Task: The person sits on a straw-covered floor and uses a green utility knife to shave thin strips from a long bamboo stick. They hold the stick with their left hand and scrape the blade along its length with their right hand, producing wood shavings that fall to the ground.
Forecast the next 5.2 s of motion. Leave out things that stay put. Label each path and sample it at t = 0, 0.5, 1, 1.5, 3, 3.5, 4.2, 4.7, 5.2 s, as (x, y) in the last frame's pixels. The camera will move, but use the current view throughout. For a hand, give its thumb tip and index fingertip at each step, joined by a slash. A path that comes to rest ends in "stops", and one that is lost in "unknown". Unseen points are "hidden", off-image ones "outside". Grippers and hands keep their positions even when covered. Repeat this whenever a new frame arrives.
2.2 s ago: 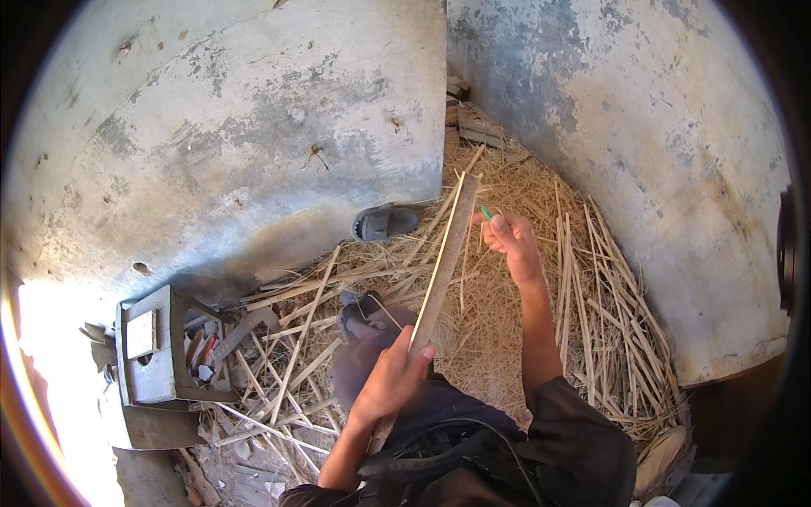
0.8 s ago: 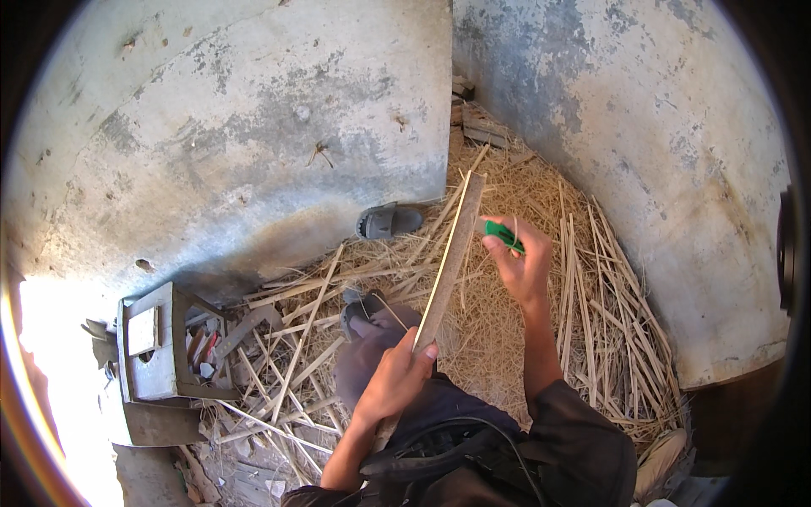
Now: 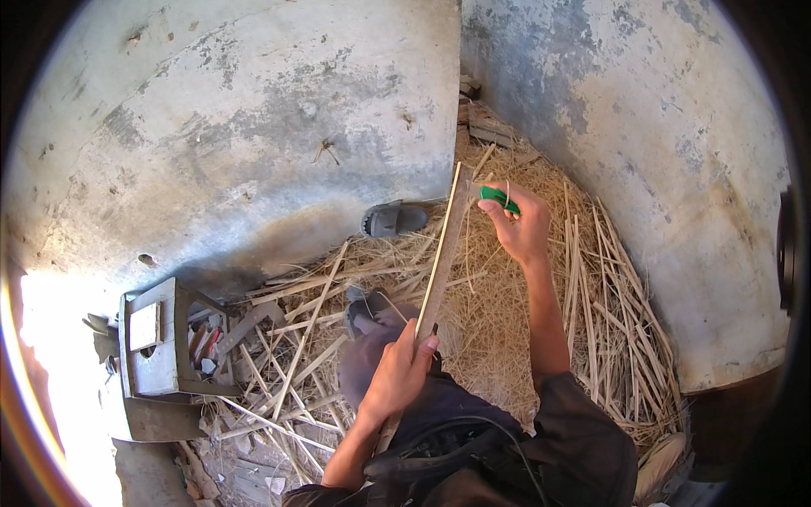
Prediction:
long bamboo stick: (435, 288) (453, 293) (453, 295) (463, 299) (434, 225) (397, 223) (402, 222) (417, 224) (438, 226)
green utility knife: (497, 198) (501, 232) (504, 260) (517, 265) (439, 319) (430, 316) (464, 288) (492, 271) (487, 278)
left hand: (436, 338)/(429, 334) (440, 348)/(442, 356) (438, 342)/(442, 360) (406, 362)/(394, 327) (394, 340)/(408, 361) (376, 334)/(394, 356) (383, 336)/(398, 354) (395, 343)/(407, 354) (389, 341)/(418, 340)
right hand: (485, 196)/(487, 188) (480, 262)/(498, 263) (487, 262)/(472, 266) (479, 256)/(459, 270) (426, 332)/(430, 307) (413, 337)/(417, 320) (448, 293)/(443, 283) (472, 272)/(467, 254) (470, 276)/(467, 259)

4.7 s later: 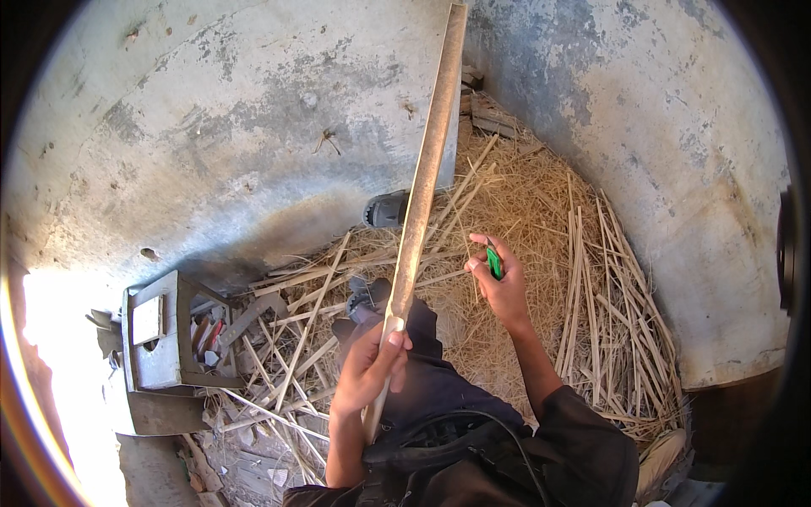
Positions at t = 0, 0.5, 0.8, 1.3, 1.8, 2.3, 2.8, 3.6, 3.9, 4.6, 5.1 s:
long bamboo stick: (418, 213) (440, 215) (443, 216) (455, 217) (456, 220) (463, 227) (463, 227) (469, 224) (461, 226) stops
green utility knife: (494, 261) (489, 269) (477, 282) (450, 303) (446, 309) (450, 307) (455, 299) (524, 245) (459, 300) (452, 299) (456, 293)
left hand: (396, 333)/(408, 344) (389, 331)/(419, 331) (394, 332)/(418, 327) (412, 347)/(417, 323) (410, 346)/(414, 322) (412, 347)/(418, 325) (410, 344)/(419, 328) (403, 340)/(424, 333) (400, 341)/(421, 335) (403, 337)/(415, 346) (405, 337)/(414, 348)
right hand: (474, 262)/(470, 244) (472, 266)/(469, 249) (465, 290)/(463, 273) (438, 318)/(443, 289) (436, 323)/(439, 292) (441, 321)/(445, 289) (444, 311)/(451, 280) (516, 246)/(507, 232) (446, 313)/(457, 290) (439, 312)/(454, 289) (446, 299)/(464, 278)

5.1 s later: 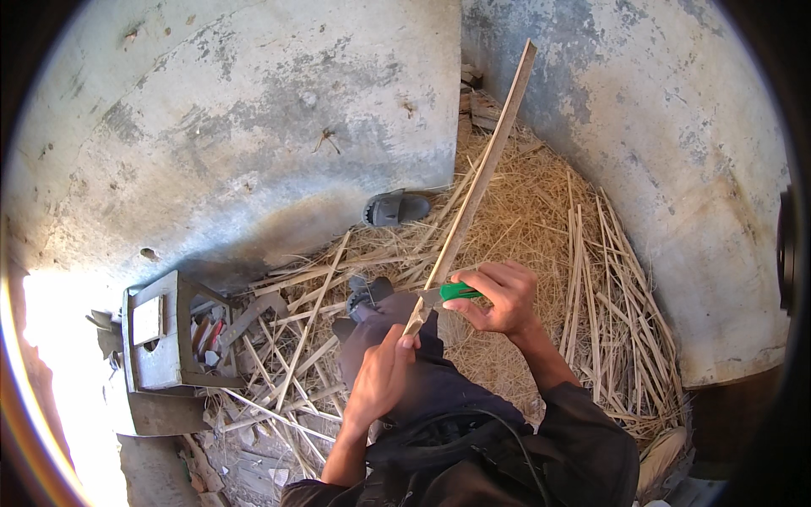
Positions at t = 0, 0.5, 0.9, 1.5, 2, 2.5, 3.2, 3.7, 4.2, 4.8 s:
long bamboo stick: (459, 228) (463, 221) (465, 226) (463, 229) (464, 231) (471, 227) (474, 233) (487, 243) (469, 235) (470, 221)
green utility knife: (456, 292) (516, 248) (452, 309) (449, 306) (455, 302) (550, 216) (482, 274) (535, 230) (519, 251) (449, 320)
left hand: (405, 335)/(414, 347) (396, 336)/(412, 353) (402, 341)/(411, 356) (410, 342)/(411, 343) (411, 341)/(410, 343) (409, 346)/(412, 355) (409, 355)/(410, 356) (409, 372)/(406, 371) (408, 364)/(395, 359) (407, 344)/(398, 343)
right hand: (446, 298)/(464, 276) (504, 249)/(502, 240) (437, 325)/(453, 299) (434, 324)/(455, 297) (439, 317)/(460, 292) (537, 217)/(536, 213) (461, 289)/(474, 262) (511, 239)/(515, 224) (499, 259)/(503, 246) (435, 336)/(441, 305)

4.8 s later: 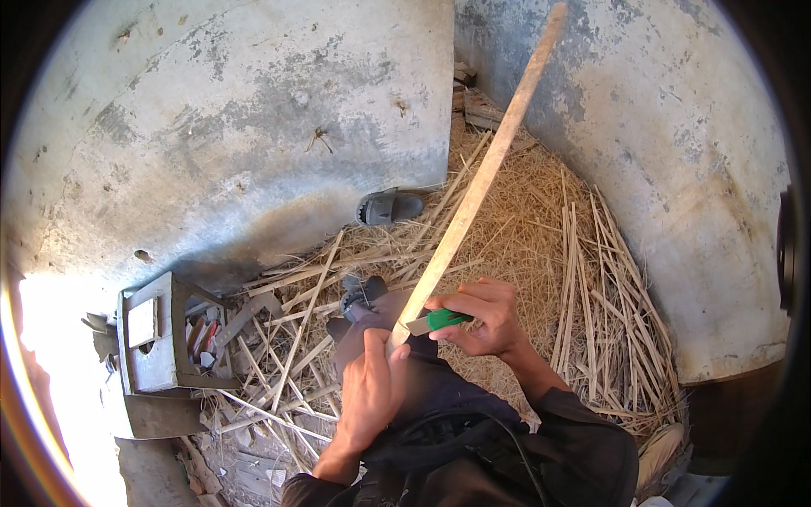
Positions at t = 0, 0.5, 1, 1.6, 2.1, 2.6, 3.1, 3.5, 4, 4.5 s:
long bamboo stick: (463, 221) (465, 222) (467, 224) (457, 225) (452, 226) (458, 227) (458, 227) (495, 259) (475, 241) (475, 230)
green utility knife: (442, 319) (452, 310) (458, 308) (512, 246) (443, 307) (448, 303) (452, 300) (549, 195) (509, 268) (505, 261)
left hand: (400, 344)/(391, 343) (396, 340)/(388, 339) (397, 343)/(389, 342) (398, 352)/(388, 350) (394, 342)/(402, 357) (398, 343)/(402, 359) (397, 342)/(401, 359) (411, 377)/(412, 393) (396, 357)/(426, 371) (416, 328)/(440, 338)
right hand: (428, 336)/(434, 305) (434, 325)/(445, 292) (438, 320)/(453, 291) (505, 254)/(494, 240) (428, 322)/(439, 294) (434, 316)/(446, 287) (435, 311)/(451, 282) (547, 202)/(534, 201) (469, 268)/(460, 254) (478, 259)/(469, 252)

